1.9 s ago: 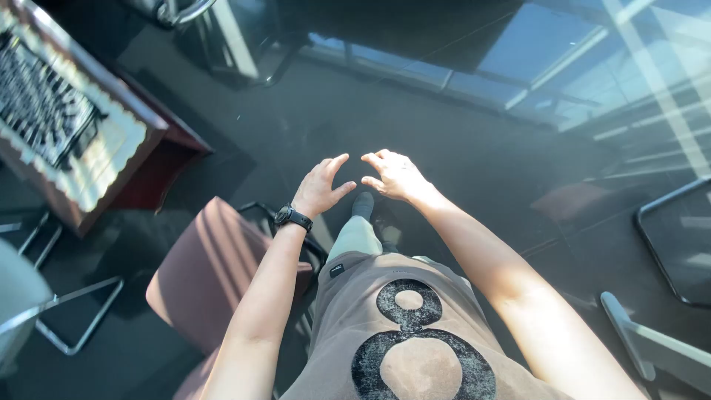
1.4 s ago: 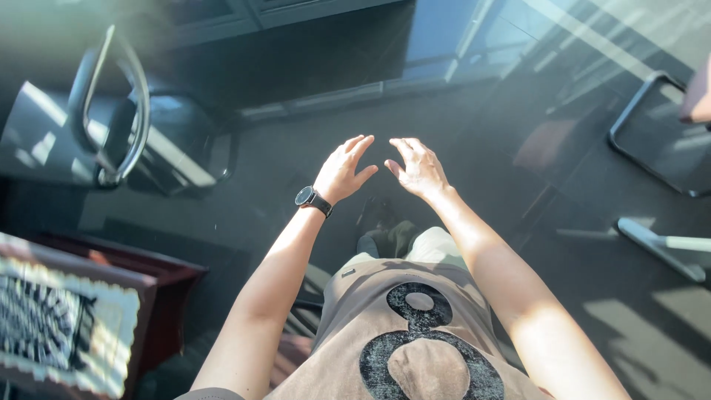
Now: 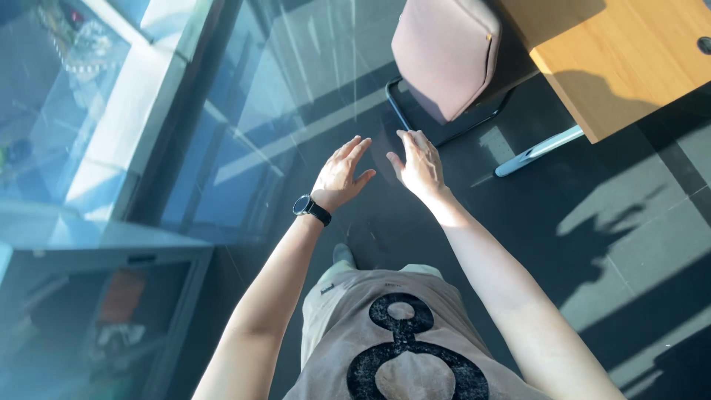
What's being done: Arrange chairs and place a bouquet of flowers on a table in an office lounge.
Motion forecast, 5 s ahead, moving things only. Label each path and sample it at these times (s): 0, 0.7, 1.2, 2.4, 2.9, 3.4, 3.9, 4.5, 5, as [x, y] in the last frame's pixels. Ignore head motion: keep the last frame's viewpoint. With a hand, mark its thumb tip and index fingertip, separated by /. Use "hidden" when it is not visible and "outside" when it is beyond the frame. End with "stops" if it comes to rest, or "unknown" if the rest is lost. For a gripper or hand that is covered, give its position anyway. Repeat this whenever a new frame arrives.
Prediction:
mauve padded chair: [458, 61] [458, 61] outside outside [422, 34] [393, 60] [373, 107] [370, 158] [380, 223]
left hand: [373, 174]/[367, 139] [399, 30]/outside outside [385, 4]/outside [363, 58]/[390, 30] [352, 104]/[367, 77] [334, 165]/[347, 144] [330, 230]/[343, 207] [353, 303]/[362, 280]
right hand: [390, 153]/[400, 130] [431, 20]/outside [441, 9]/outside [431, 38]/[436, 19] [418, 83]/[418, 60] [414, 119]/[407, 100] [402, 173]/[393, 159] [404, 231]/[393, 217] [425, 286]/[410, 277]

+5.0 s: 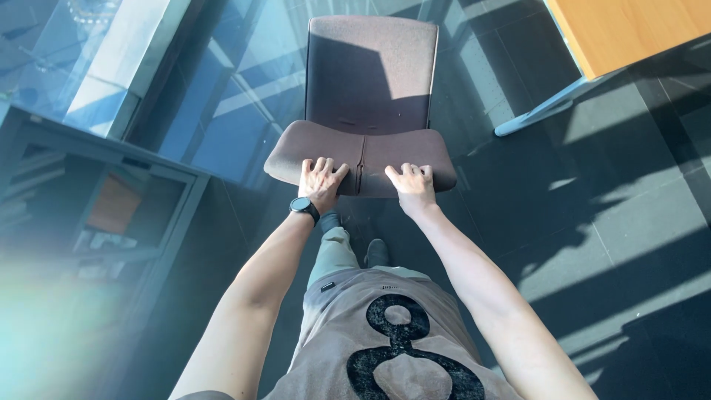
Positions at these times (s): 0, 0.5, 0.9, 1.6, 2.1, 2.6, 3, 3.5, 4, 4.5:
mauve padded chair: [367, 113] [361, 163] [355, 204] [343, 246] [325, 227] [321, 226] [312, 262] [298, 291] [303, 305] [328, 347]
left hand: [335, 190]/[345, 168] [336, 240]/[345, 217] [328, 280]/[337, 262] [327, 323]/[334, 301] [318, 301]/[322, 273] [307, 309]/[316, 283] [278, 338]/[292, 323] [241, 361]/[258, 350] [254, 383]/[272, 371] outside
right hand: [405, 184]/[392, 173] [409, 225]/[393, 213] [404, 262]/[390, 252] [374, 310]/[357, 278] [366, 291]/[345, 259] [360, 300]/[346, 273] [329, 335]/[324, 317] [290, 374]/[287, 351] [307, 392]/[299, 370] outside/[352, 396]

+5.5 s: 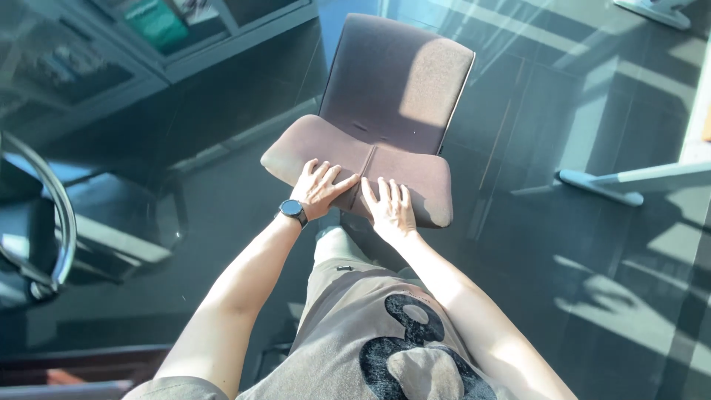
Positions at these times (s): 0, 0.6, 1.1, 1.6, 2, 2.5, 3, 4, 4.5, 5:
mauve padded chair: [381, 122] [391, 141] [399, 114] [400, 91] [398, 75] [389, 64] [353, 74] [267, 102] [242, 130] [222, 162]
left hand: [329, 199]/[359, 175] [377, 233]/[390, 200] [379, 194]/[386, 160] [379, 164]/[383, 124] [376, 142]/[381, 104] [372, 132]/[378, 93] [308, 137]/[320, 98] [221, 150]/[219, 97] [229, 196]/[198, 153] [246, 227]/[199, 207]
right hand: [372, 215]/[366, 178] [419, 225]/[401, 204] [426, 188]/[405, 160] [419, 155]/[402, 120] [415, 134]/[399, 96] [411, 123]/[393, 88] [350, 134]/[334, 97] [254, 164]/[240, 117] [266, 191]/[230, 153] [279, 204]/[229, 186]

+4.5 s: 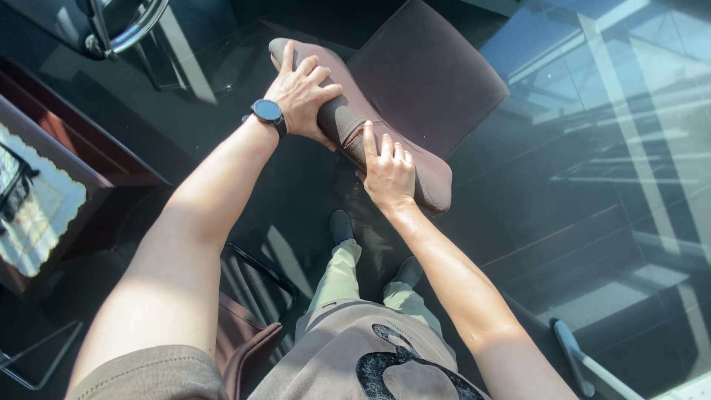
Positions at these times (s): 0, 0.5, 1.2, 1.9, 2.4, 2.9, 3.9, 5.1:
mauve padded chair: [394, 109] [354, 121] [315, 103] [342, 55] outside outside outside outside
left hand: [331, 151]/[339, 91] [323, 190]/[301, 139] [320, 189]/[282, 148] [376, 139]/[324, 121] [389, 39]/[333, 42] outside outside outside
right hand: [362, 172]/[368, 122] [362, 193]/[343, 149] [354, 172]/[340, 144] [396, 115]/[375, 90] [399, 13]/outside outside outside outside

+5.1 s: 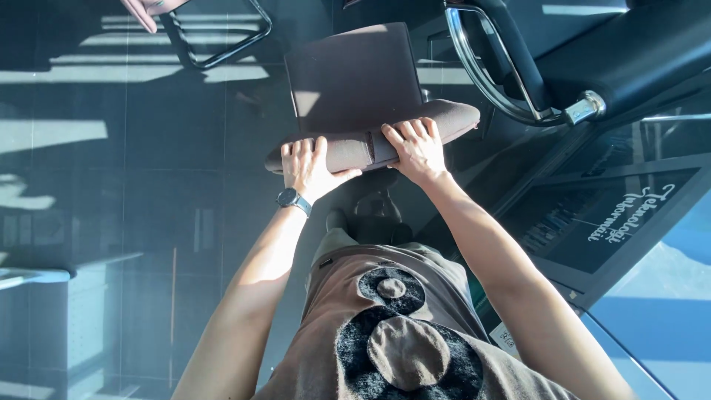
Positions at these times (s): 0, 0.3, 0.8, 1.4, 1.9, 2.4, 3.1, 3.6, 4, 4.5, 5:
mauve padded chair: [361, 102] [359, 110] [364, 98] [377, 67] [374, 68] [384, 77] [399, 96] [401, 107] [401, 106] [403, 102] [406, 102]
left hand: [357, 173]/[321, 144] [369, 178]/[329, 155] [380, 150]/[344, 124] [387, 117]/[386, 61] [382, 119]/[382, 78] [401, 137]/[401, 97] [424, 170]/[426, 131] [424, 181]/[426, 141] [433, 184]/[432, 134] [415, 179]/[410, 135] [426, 176]/[415, 130]
right hand: [392, 166]/[383, 126] [400, 167]/[390, 127] [409, 141]/[399, 98] [446, 78]/[424, 53] [445, 82]/[423, 60] [464, 100]/[442, 80] [488, 131]/[466, 113] [493, 153]/[470, 125] [472, 173]/[450, 128] [461, 170]/[440, 129] [465, 171]/[445, 124]

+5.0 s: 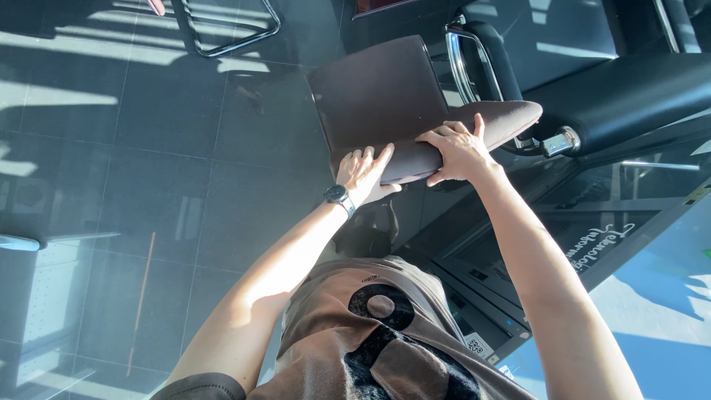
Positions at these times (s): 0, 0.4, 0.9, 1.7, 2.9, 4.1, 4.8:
mauve padded chair: [394, 117] [403, 129] stops
left hand: [395, 188]/[389, 143] [377, 146]/[369, 114] [287, 76]/[283, 38] outside outside outside outside
right hand: [433, 188]/[419, 140] [391, 129]/[397, 100] [320, 52]/[335, 20] outside outside outside outside

